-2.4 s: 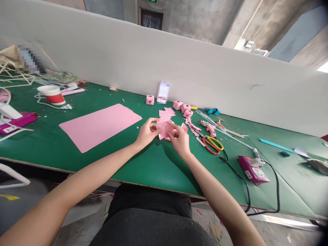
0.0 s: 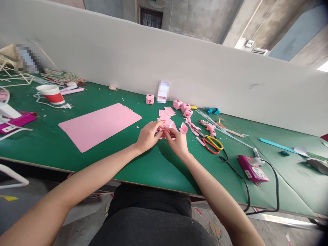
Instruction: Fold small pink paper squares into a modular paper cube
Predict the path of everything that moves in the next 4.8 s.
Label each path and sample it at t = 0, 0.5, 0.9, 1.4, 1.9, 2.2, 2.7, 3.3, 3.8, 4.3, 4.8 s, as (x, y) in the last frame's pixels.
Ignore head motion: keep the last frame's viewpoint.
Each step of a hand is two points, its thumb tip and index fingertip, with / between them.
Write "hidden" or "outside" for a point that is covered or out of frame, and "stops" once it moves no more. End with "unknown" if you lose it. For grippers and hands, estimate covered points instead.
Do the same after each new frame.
left hand: (161, 130)/(165, 123) (164, 130)/(162, 121) (163, 129)/(161, 122) (164, 133)/(164, 124) (165, 133)/(163, 124) (166, 135)/(166, 127) (167, 135)/(166, 125) (165, 132)/(162, 124) (161, 128)/(159, 121) (164, 128)/(163, 123) (168, 135)/(165, 124)
right hand: (164, 131)/(162, 130) (165, 130)/(164, 126) (167, 127)/(165, 129) (163, 131)/(165, 133) (165, 130)/(165, 132) (166, 132)/(167, 134) (166, 132)/(166, 134) (165, 133)/(166, 138) (162, 135)/(162, 133) (162, 132)/(162, 135) (164, 132)/(167, 135)

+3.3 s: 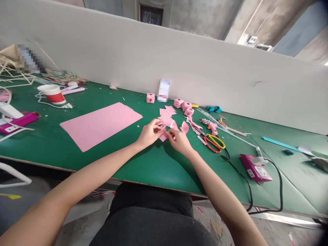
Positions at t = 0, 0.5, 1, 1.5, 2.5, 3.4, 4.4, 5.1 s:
right hand: (166, 132)/(167, 137) (163, 134)/(163, 132) (163, 131)/(162, 134) (165, 131)/(168, 134) (161, 134)/(162, 135) (167, 131)/(168, 126) (174, 131)/(175, 132) (167, 134)/(169, 138)

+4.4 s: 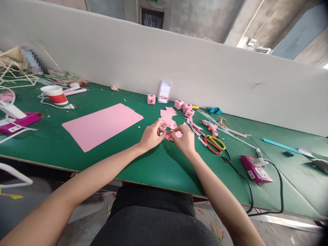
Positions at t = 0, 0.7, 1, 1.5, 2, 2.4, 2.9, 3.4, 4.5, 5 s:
left hand: (166, 132)/(166, 126) (165, 134)/(168, 127) (160, 130)/(161, 123) (167, 129)/(165, 122) (165, 133)/(166, 124) (165, 134)/(168, 125) (164, 131)/(164, 123) (165, 133)/(167, 125) (165, 131)/(164, 124) (159, 130)/(161, 121)
right hand: (175, 132)/(175, 133) (168, 135)/(170, 139) (172, 133)/(175, 136) (172, 129)/(174, 132) (169, 131)/(168, 133) (168, 134)/(168, 135) (178, 132)/(178, 133) (168, 134)/(168, 136) (169, 131)/(168, 133) unknown

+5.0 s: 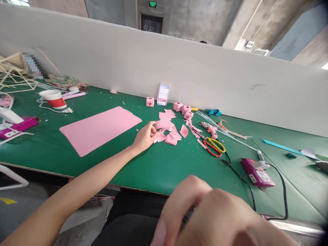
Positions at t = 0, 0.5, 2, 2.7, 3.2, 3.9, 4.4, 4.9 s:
creased pink paper square: (161, 136) (161, 136) (163, 135) (166, 134) (167, 135) (167, 138) stops
left hand: (158, 133)/(159, 125) (159, 134)/(161, 129) (155, 126)/(156, 123) (163, 132)/(161, 128) (165, 133)/(163, 131) (167, 138)/(165, 133) (164, 135)/(166, 131) (166, 134)/(164, 130)

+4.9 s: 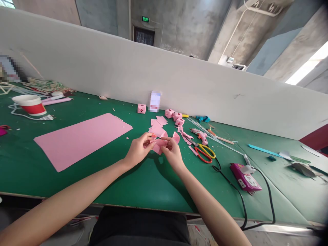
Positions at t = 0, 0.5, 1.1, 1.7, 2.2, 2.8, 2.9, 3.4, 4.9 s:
left hand: (157, 142)/(154, 138) (158, 142)/(154, 137) (156, 138)/(152, 134) (157, 135)/(154, 136) (159, 139)/(153, 135) (162, 147)/(158, 138) (162, 147)/(157, 137) (158, 141)/(153, 134) (158, 142)/(153, 136)
right hand: (161, 146)/(161, 139) (163, 148)/(159, 142) (163, 141)/(163, 138) (164, 138)/(163, 140) (165, 137)/(165, 140) (169, 135)/(169, 140) (170, 135)/(170, 140) (162, 142)/(159, 139) (159, 144)/(157, 144)

